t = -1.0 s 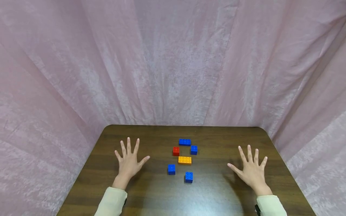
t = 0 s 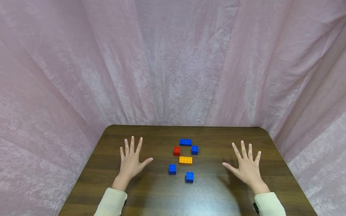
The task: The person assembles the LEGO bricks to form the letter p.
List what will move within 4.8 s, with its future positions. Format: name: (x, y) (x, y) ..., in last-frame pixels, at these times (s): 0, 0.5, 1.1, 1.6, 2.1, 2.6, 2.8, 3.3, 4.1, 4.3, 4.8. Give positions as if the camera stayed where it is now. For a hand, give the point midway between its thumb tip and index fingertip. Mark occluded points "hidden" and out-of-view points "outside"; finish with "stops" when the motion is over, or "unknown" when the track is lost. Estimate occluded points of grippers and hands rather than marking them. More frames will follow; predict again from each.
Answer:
left hand: (146, 148) (151, 149) (159, 151) (165, 155) (169, 159) (169, 161) (170, 162) (170, 164) (171, 166) stops

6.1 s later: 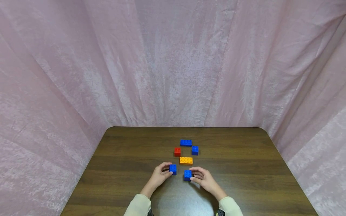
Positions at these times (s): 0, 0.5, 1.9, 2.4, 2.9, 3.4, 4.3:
blue square LEGO brick: (173, 170) (173, 170) (177, 166) (182, 169) stops
left hand: (171, 168) (171, 167) (175, 165) (179, 168) (180, 169) stops

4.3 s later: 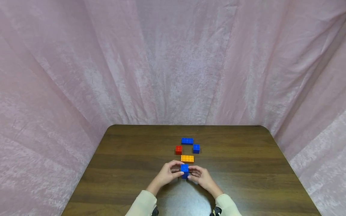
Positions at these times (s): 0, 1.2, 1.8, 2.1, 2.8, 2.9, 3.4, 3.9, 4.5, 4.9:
right hand: (186, 171) (186, 171) (186, 172) (186, 172) (191, 166) (192, 164) (190, 157) stops

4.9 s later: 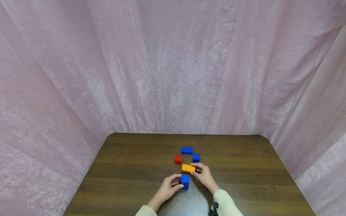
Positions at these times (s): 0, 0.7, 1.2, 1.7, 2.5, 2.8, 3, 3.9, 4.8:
yellow rectangular LEGO brick: (189, 169) (191, 166) (192, 167) (191, 172) (189, 176) stops
right hand: (189, 168) (191, 165) (192, 166) (192, 170) (190, 175) (190, 175) (189, 176) (186, 175) (186, 175)

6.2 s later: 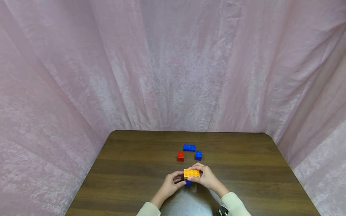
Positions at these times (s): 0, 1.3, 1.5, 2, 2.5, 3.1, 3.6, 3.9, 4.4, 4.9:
right hand: (186, 173) (195, 154) (193, 152) (189, 149) (182, 150) (180, 152) (181, 154) (181, 154) (182, 153) (184, 151)

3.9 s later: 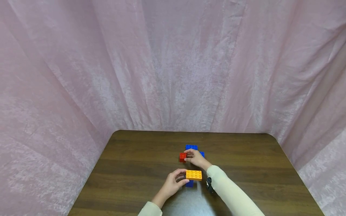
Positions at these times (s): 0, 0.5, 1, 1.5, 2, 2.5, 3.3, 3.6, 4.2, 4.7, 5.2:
red square LEGO brick: (183, 157) (184, 157) (185, 154) (187, 156) (190, 159) (191, 164) (191, 171) stops
right hand: (183, 155) (184, 154) (186, 152) (188, 153) (191, 157) (193, 162) (192, 169) (191, 169) stops

